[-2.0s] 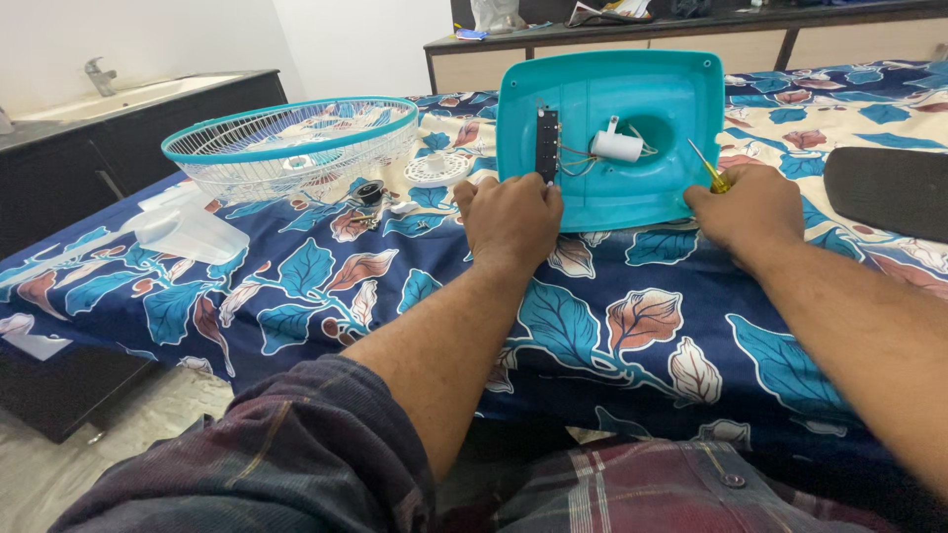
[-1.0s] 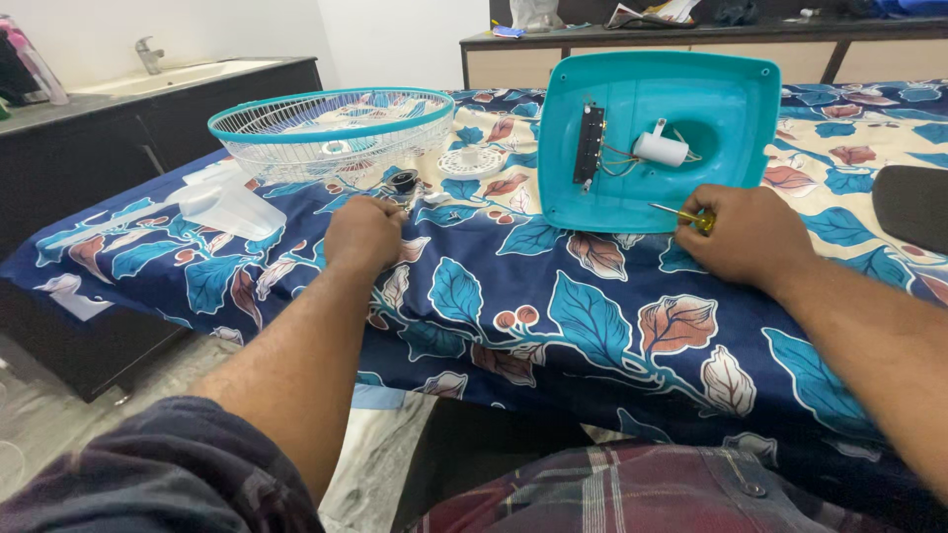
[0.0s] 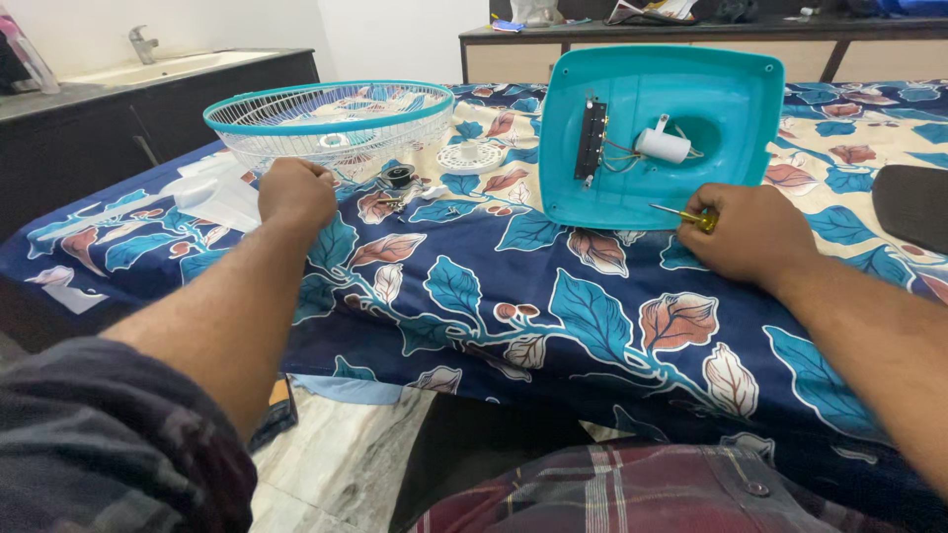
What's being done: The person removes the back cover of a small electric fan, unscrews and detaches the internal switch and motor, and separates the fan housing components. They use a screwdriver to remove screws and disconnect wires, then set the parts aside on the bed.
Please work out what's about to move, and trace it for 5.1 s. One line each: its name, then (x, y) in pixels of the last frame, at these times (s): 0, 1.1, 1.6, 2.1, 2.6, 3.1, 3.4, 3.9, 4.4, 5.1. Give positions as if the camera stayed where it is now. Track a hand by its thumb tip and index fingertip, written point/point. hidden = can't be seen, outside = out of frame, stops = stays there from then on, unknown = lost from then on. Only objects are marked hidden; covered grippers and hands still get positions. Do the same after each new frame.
yellow screwdriver: (692, 216) (546, 230) (522, 246) (539, 237) (654, 199) (671, 185) (670, 187) (678, 184) (680, 168) (703, 140)
left hand: (330, 181)/(328, 179) (315, 201)/(305, 193) (383, 196)/(380, 194) (374, 200)/(372, 203) (388, 194)/(377, 204) (433, 172)/(410, 154) (582, 153)/(552, 112) (614, 198)/(573, 137) (592, 190)/(565, 153) (564, 203)/(564, 175)
right hand: (681, 232)/(694, 214) (538, 246)/(547, 227) (512, 263)/(526, 249) (523, 251)/(536, 237) (655, 226)/(649, 205) (657, 193)/(654, 189) (658, 187)/(644, 203) (687, 165)/(663, 194) (686, 147)/(667, 174) (709, 127)/(691, 146)

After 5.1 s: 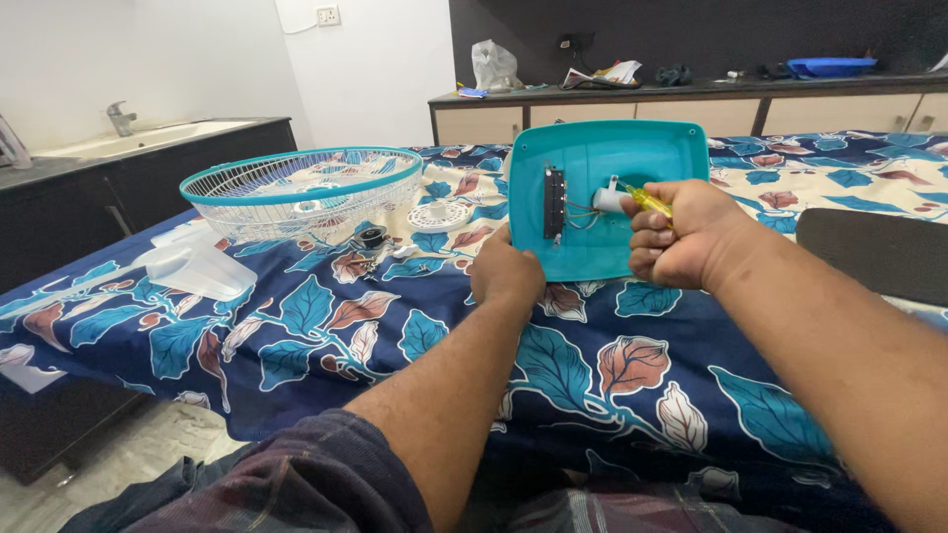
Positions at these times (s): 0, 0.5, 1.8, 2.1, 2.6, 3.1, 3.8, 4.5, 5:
yellow screwdriver: (643, 197) (632, 188) (638, 176) (640, 179) (641, 183) (650, 200) (635, 238) (654, 233) (645, 234)
white cylindrical capacitor: (612, 200) (612, 200) (612, 200) (612, 200) (612, 200) (636, 230) (624, 256) stops
left hand: (526, 256)/(525, 230) (527, 253)/(525, 232) (526, 253)/(526, 229) (526, 253)/(526, 230) (524, 254)/(525, 229) (527, 250)/(526, 226) (571, 239)/(553, 218) (660, 352)/(675, 336) (660, 344)/(668, 340)
right hand: (647, 185)/(633, 202) (640, 199)/(656, 195) (643, 167)/(657, 150) (645, 156)/(671, 148) (646, 173)/(664, 169) (659, 192)/(659, 210) (614, 262)/(637, 246) (637, 255)/(645, 247) (630, 257)/(642, 248)

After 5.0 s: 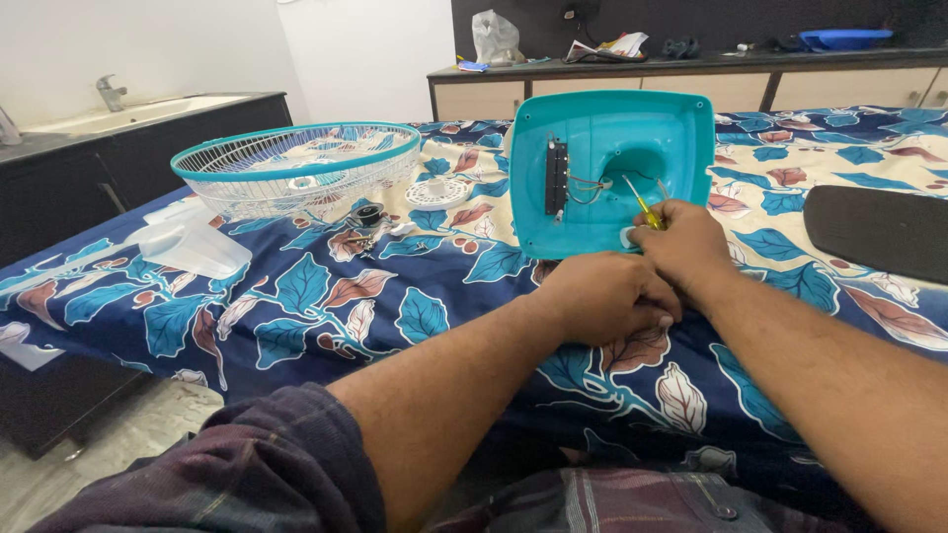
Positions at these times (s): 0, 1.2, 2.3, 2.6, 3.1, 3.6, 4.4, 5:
yellow screwdriver: (647, 212) (635, 218) (640, 218) (638, 218) (635, 219) (633, 222) (633, 223) (605, 229)
left hand: (661, 323)/(669, 319) (353, 252)/(348, 244) (583, 222)/(550, 197) (580, 210)/(537, 186) (557, 202)/(537, 203) (584, 195)/(540, 181) (563, 183)/(529, 180) (507, 188)/(473, 173)
right hand: (632, 235)/(644, 227) (618, 240)/(636, 236) (627, 238)/(638, 231) (621, 241)/(642, 237) (620, 240)/(642, 236) (620, 241)/(640, 236) (619, 244)/(642, 238) (611, 242)/(625, 218)

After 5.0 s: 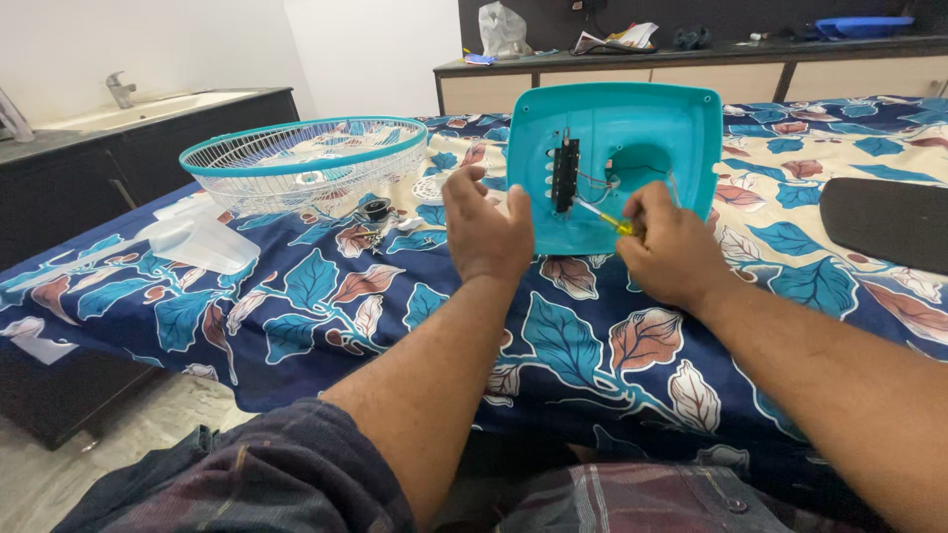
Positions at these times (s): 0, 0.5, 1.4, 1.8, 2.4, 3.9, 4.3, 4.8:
black push-button switch: (564, 175) (564, 175) (564, 175) (562, 173) (608, 222) (597, 239) stops
white cylindrical capacitor: hidden hidden hidden hidden hidden (646, 239) (697, 208) (738, 225)
left hand: (515, 182)/(480, 167) (602, 234)/(581, 219) (492, 210)/(474, 206) (521, 229)/(507, 209) (523, 229)/(506, 214) (520, 230)/(508, 239) stops
right hand: (620, 237)/(634, 212) (594, 232)/(608, 209) (598, 209)/(618, 180) (548, 175)/(584, 160) (619, 212)/(608, 194) (644, 260)/(643, 213) (676, 218)/(688, 197) (803, 204)/(831, 201)

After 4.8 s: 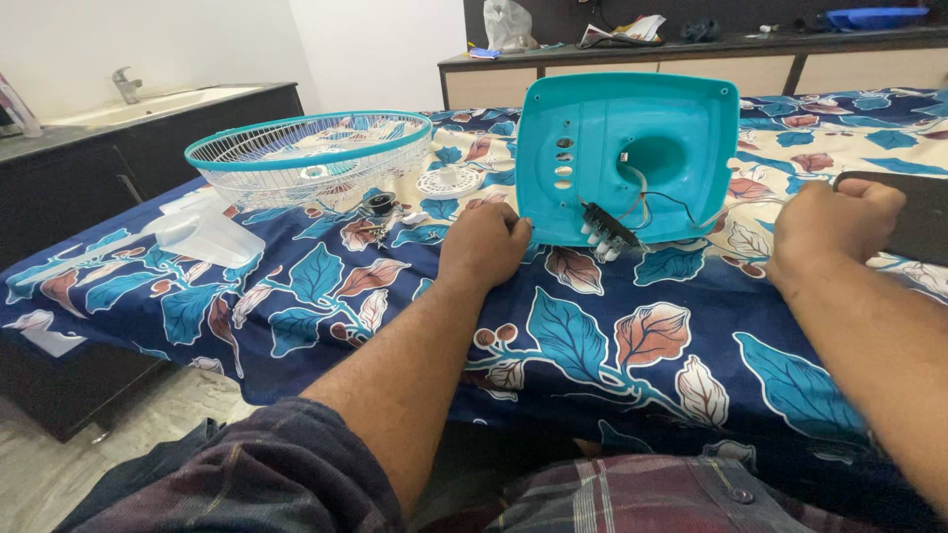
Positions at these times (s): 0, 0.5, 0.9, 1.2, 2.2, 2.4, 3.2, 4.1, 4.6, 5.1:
black push-button switch: (607, 231) (606, 231) (607, 238) (613, 237) (606, 237) (611, 238) (618, 240) (613, 228) (604, 210) (590, 202)
white cylindrical capacitor: (752, 215) (804, 234) stops
left hand: (528, 222)/(515, 232) (528, 223)/(515, 232) (529, 222)/(516, 232) (528, 222)/(517, 231) (528, 224)/(517, 232) (528, 219)/(514, 221) (613, 249)/(597, 222) (636, 229)/(605, 234) (599, 199)/(596, 204) (611, 216)/(592, 207)
right hand: (817, 195)/(846, 193) (628, 244)/(661, 233) (639, 240)/(664, 242) (712, 234)/(749, 200) (629, 251)/(658, 220) (639, 247)/(651, 232) (657, 239)/(655, 216) (643, 210)/(642, 225) (623, 224)/(623, 195) (629, 216)/(642, 189)

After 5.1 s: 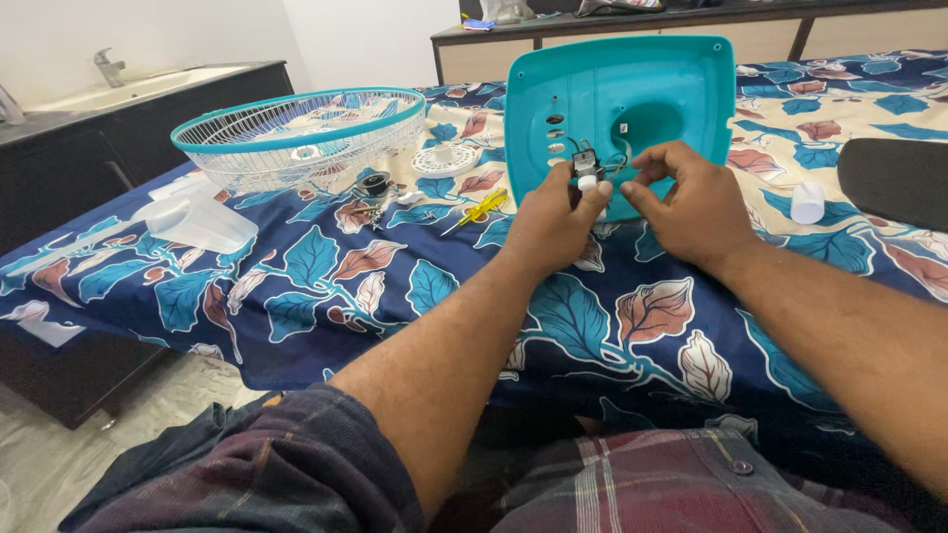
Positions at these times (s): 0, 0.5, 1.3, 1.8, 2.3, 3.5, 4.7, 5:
left hand: (608, 188)/(588, 180) (606, 187)/(594, 180) (608, 190)/(591, 192) (611, 196)/(599, 190) (607, 188)/(583, 184) (598, 182)/(583, 175) (596, 183)/(584, 169) (594, 176)/(587, 179)
right hand: (626, 189)/(640, 160) (625, 192)/(618, 166) (630, 189)/(633, 185) (632, 190)/(629, 187) (657, 170)/(646, 179) (699, 179)/(708, 150) (684, 164)/(694, 162) (686, 163)/(690, 156)

